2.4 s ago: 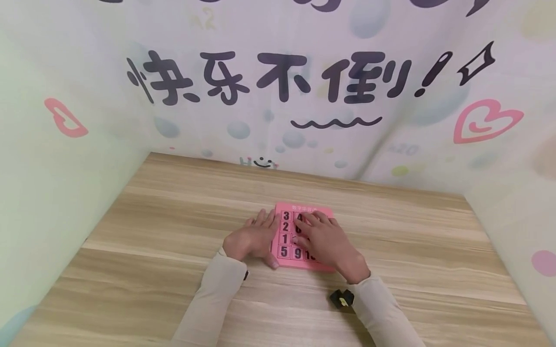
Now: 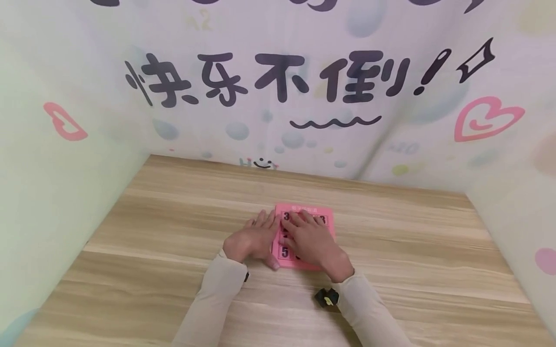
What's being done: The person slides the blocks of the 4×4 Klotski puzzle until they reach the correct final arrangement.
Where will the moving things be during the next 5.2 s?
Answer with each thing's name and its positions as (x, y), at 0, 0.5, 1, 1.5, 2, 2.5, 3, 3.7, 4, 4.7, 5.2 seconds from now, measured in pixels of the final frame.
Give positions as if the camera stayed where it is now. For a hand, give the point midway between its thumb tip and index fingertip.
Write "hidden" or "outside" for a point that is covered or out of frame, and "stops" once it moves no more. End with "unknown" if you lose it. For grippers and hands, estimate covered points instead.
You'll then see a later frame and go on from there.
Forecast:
pink number 3 tile: (287, 216) (288, 217) (292, 217) (297, 217) stops
pink number 2 tile: (286, 228) (286, 228) (286, 228) (286, 228) (286, 227) (285, 226) (286, 223) (286, 220) stops

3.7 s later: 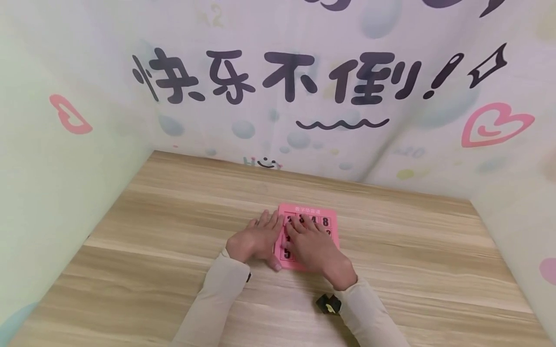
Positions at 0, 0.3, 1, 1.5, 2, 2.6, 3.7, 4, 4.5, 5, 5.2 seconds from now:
pink number 1 tile: (288, 240) hidden hidden hidden (289, 239) (289, 235) (289, 229) stops

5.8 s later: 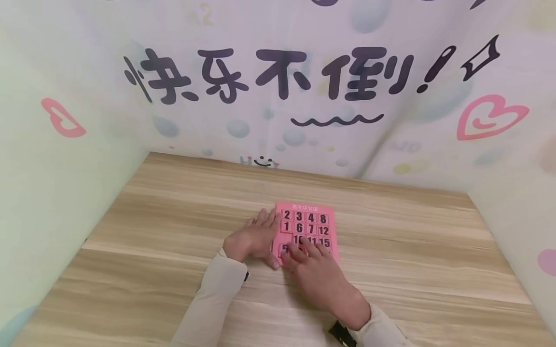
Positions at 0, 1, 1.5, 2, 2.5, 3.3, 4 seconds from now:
pink number 5 tile: (285, 249) (286, 239) stops
pink number 9 tile: hidden hidden hidden hidden (299, 253) (291, 252) (287, 252)
right hand: (284, 261) (284, 254) (283, 253) (291, 255) (299, 268) (294, 267) (290, 266)

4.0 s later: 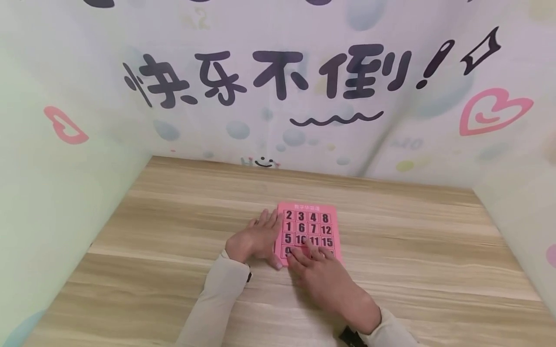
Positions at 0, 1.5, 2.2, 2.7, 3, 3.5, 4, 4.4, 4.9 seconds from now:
pink number 13 tile: hidden (314, 253) (309, 253) (306, 252) (305, 253) (303, 253) stops
right hand: (292, 266) (318, 264) (312, 265) (308, 264) (306, 265) (304, 265) (301, 265) (308, 269) (326, 270)

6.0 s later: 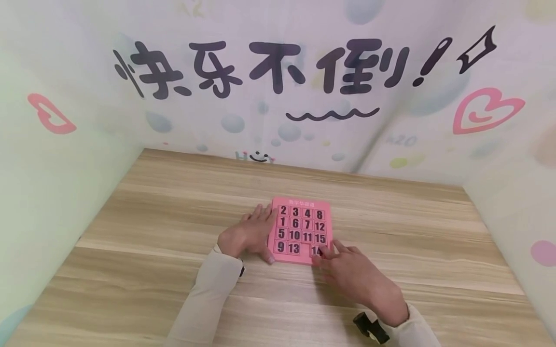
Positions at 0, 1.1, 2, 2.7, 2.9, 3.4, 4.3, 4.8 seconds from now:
pink number 15 tile: (320, 238) (320, 238) (320, 237) (321, 247) stops
right hand: (314, 267) (307, 264) (316, 248) (319, 255) (319, 256) (320, 252) (314, 234) (314, 238)

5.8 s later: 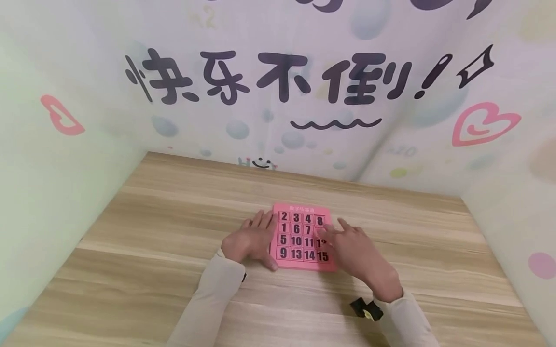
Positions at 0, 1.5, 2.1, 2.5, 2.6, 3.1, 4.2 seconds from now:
right hand: (318, 239) (316, 238) (309, 229) (305, 229) (305, 228) (310, 229) (297, 226)

